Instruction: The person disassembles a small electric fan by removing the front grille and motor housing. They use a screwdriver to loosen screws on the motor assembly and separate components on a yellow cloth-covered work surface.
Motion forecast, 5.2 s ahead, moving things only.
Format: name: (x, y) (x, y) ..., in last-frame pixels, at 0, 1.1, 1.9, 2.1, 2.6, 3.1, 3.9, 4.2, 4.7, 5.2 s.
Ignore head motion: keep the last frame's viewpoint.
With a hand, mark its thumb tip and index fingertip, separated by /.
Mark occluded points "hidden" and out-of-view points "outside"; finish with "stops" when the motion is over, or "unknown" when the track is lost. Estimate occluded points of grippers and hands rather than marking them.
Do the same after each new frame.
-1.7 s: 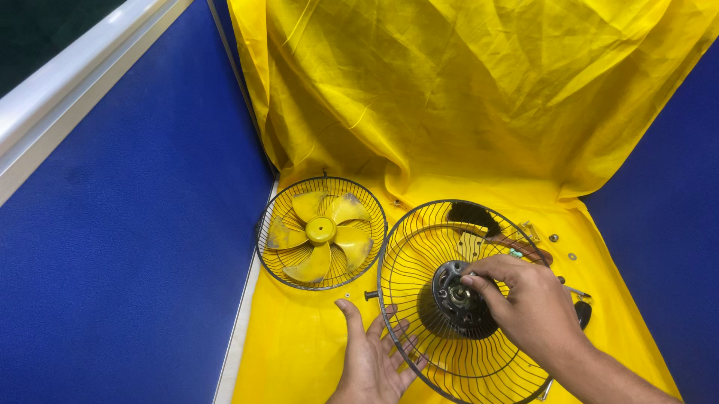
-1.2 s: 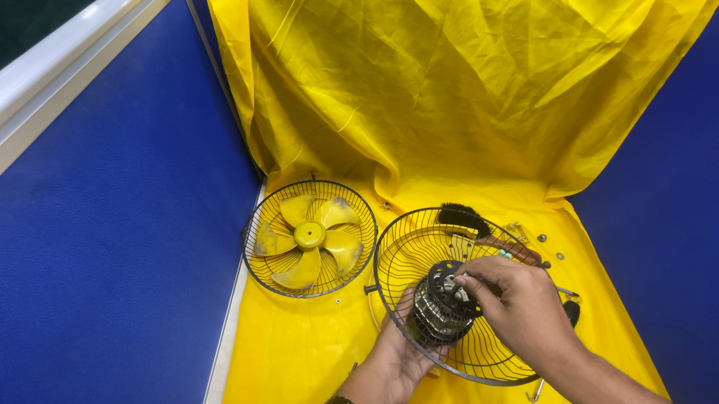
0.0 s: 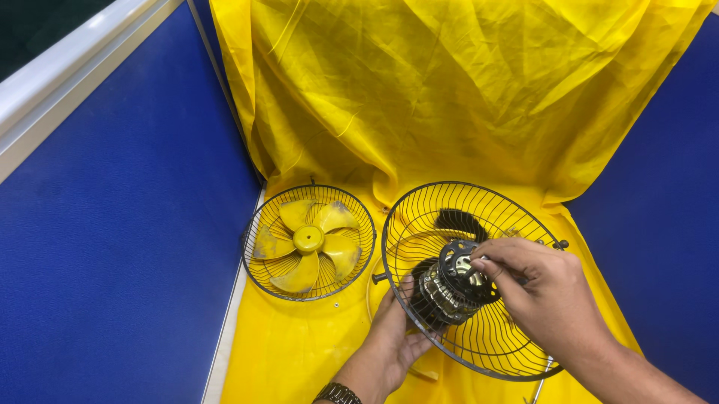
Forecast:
black plastic motor cover: (425, 297) (335, 216) (293, 244) (292, 241) (283, 252) stops
black wire rear fan grille: (474, 278) (488, 289) (452, 313) (453, 315) (451, 315) (454, 317) (449, 304) (449, 298) (450, 303) (445, 305)
metal fan motor: (458, 285) (472, 292) (438, 322) (439, 322) (437, 320) (443, 319) (446, 312) (438, 305) (440, 308) (436, 310)
left hand: (407, 278)/(416, 280) (306, 227)/(316, 225) (285, 249)/(259, 269) (286, 255)/(275, 263) (306, 274)/(256, 277) (443, 351)/(433, 309) (446, 312)/(441, 304) (381, 286)/(372, 276) (348, 302)/(336, 304) (358, 298)/(357, 292)
right hand: (485, 264)/(479, 252) (495, 273)/(490, 262) (447, 311)/(449, 302) (446, 314)/(447, 304) (443, 312)/(445, 306) (456, 312)/(451, 302) (455, 302)/(450, 289) (452, 300)/(451, 291) (454, 302)/(451, 290) (452, 306)/(447, 294)

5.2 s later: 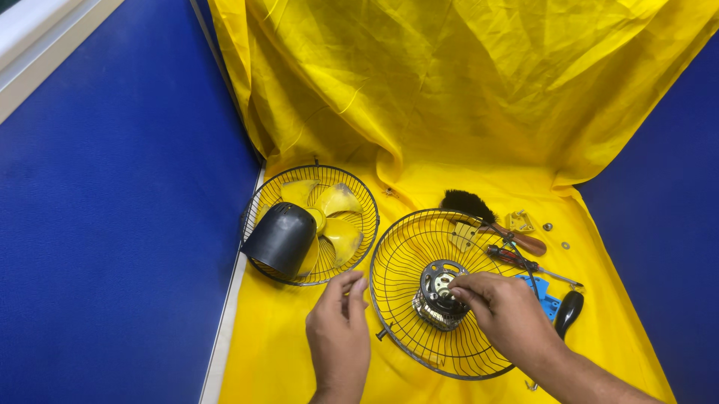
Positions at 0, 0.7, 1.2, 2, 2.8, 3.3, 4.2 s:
left hand: (361, 285)/(360, 279) (434, 316)/(434, 311) (453, 331)/(447, 324) (464, 311)/(452, 318) (456, 328)/(440, 284) (454, 331)/(448, 282) (454, 329)/(447, 280)
right hand: (458, 293)/(453, 281) (458, 290)/(461, 285) (466, 290)/(465, 288) (462, 314)/(456, 302) (471, 300)/(474, 299) stops

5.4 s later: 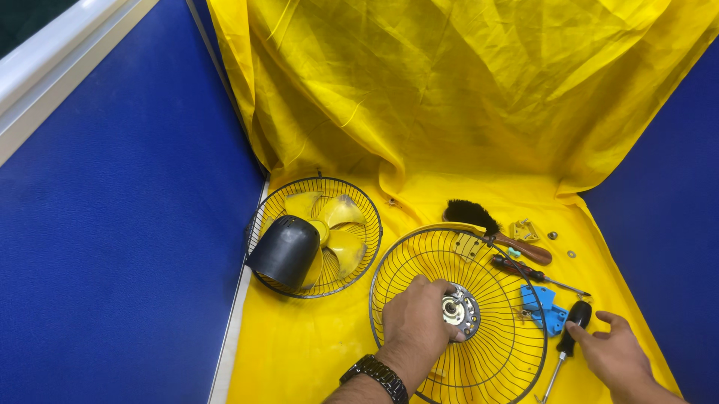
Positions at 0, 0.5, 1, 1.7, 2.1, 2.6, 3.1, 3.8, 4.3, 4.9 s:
black-handled screwdriver: (573, 331) (558, 329) (609, 315) (635, 258) (638, 262) (612, 288) (589, 293) (588, 303) (577, 299) (567, 304)
left hand: (462, 343)/(447, 293) (461, 342)/(447, 291) (464, 344)/(448, 293) (468, 341)/(453, 293) (488, 314)/(458, 272) (422, 266)/(422, 260) (320, 314)/(311, 305) (377, 287)/(368, 292) (387, 298)/(373, 296) (418, 298)/(394, 268)
right hand: (569, 325)/(604, 314) (552, 335)/(558, 329) (594, 327)/(613, 311) (566, 268)/(608, 249) (557, 264)/(592, 249) (547, 261)/(579, 245) (550, 267)/(586, 248) (538, 295)/(573, 264) (531, 297)/(561, 264) (525, 299)/(548, 248)

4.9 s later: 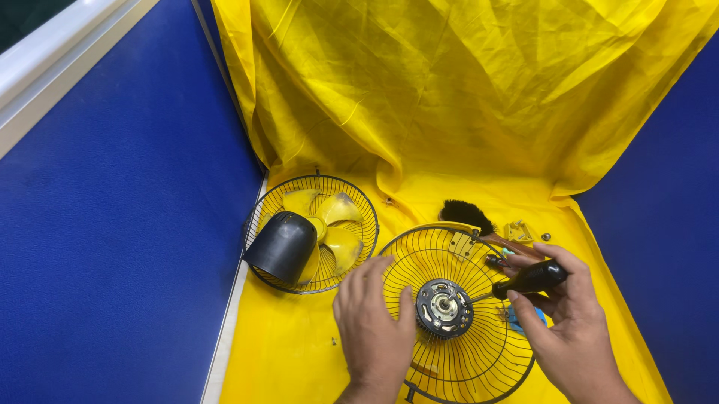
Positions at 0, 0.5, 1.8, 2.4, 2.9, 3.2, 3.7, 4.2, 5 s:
metal fan motor: (443, 309) (461, 315) (459, 317) (441, 313) stops
black-handled screwdriver: (528, 281) (527, 278) (527, 234) (528, 227) (546, 244) (551, 250) (543, 270) (596, 299) (561, 350)
left hand: (408, 292)/(386, 262) (470, 317)/(464, 307) (479, 282)/(471, 281) (409, 273)/(405, 269) (396, 199)/(393, 196) (380, 234)/(376, 227) (373, 298)/(349, 280) (389, 313)/(387, 316) (391, 311)/(401, 323)
right hand: (512, 296)/(536, 247) (528, 288)/(541, 245) (537, 247)/(548, 202) (548, 229)/(570, 192) (563, 251)/(593, 223) (569, 255)/(602, 229) (550, 271)/(576, 237) (625, 286)/(638, 277) (567, 324)/(556, 334)

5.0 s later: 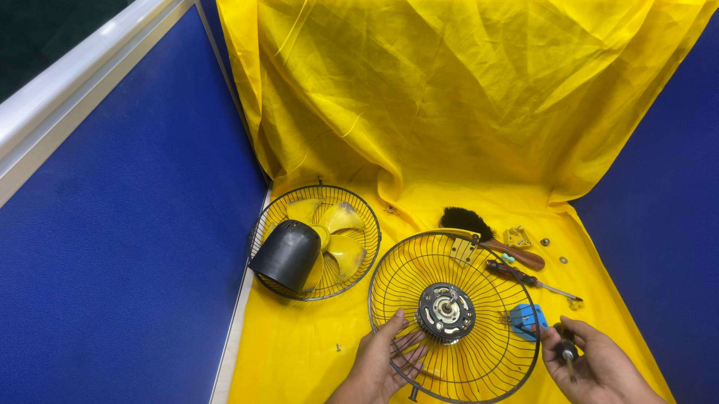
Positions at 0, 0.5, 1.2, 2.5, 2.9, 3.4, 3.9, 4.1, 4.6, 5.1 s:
black wire rear fan grille: (453, 316) (452, 313) (452, 312) (510, 242) (528, 242) (530, 229) (524, 241) stops
black-handled screwdriver: (566, 348) (565, 359) (556, 351) (584, 342) (592, 324) (580, 299) (594, 316) (598, 317) (571, 327) (551, 303)
left hand: (398, 311)/(408, 324) (403, 313)/(404, 321) (403, 319)/(403, 320) (411, 256)/(428, 266) (457, 300)/(449, 271) (456, 309)/(459, 299) (457, 297)/(458, 301) (456, 295)/(456, 300) (436, 295)/(420, 277) (448, 334)/(420, 289)
right hand: (572, 322)/(561, 333) (541, 318)/(540, 331) (524, 326)/(525, 333) (570, 287)/(564, 292) (582, 282)/(568, 288) (579, 265)/(571, 274) (589, 291)/(605, 281) (597, 292)/(612, 282) (582, 305)/(566, 306) (563, 289)/(565, 295)

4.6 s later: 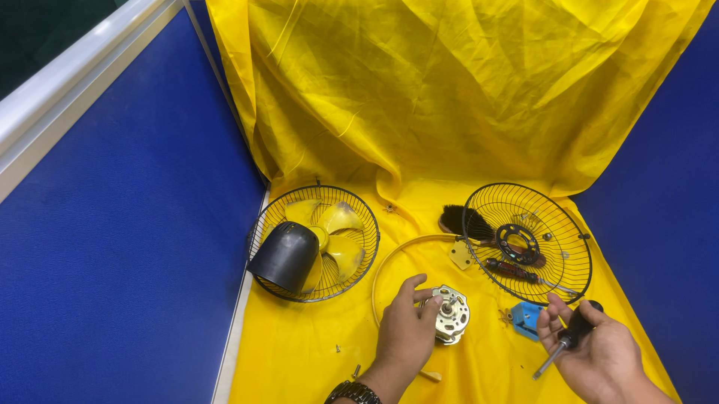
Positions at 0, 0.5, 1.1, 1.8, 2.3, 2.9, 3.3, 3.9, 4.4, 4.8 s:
metal fan motor: (447, 314) (446, 314) (447, 315) (449, 317) (446, 315) (435, 333) stops
black-handled screwdriver: (576, 329) (556, 306) (564, 306) (553, 310) (562, 315) (546, 318) (545, 342) (544, 332) stops
left hand: (438, 300)/(422, 281) (452, 339)/(423, 294) (452, 340)/(428, 300) (463, 337)/(422, 314) (468, 341)/(416, 304) (454, 364)/(413, 308) (461, 365)/(422, 306) (459, 362)/(417, 311) (463, 360)/(421, 307) (464, 360)/(422, 308)
right hand: (588, 306)/(571, 307) (568, 291)/(570, 298) (580, 293)/(592, 293) (570, 300)/(582, 295) (579, 308)/(589, 302) (563, 311)/(573, 306) (568, 336)/(570, 334) (559, 326)/(567, 324) stops

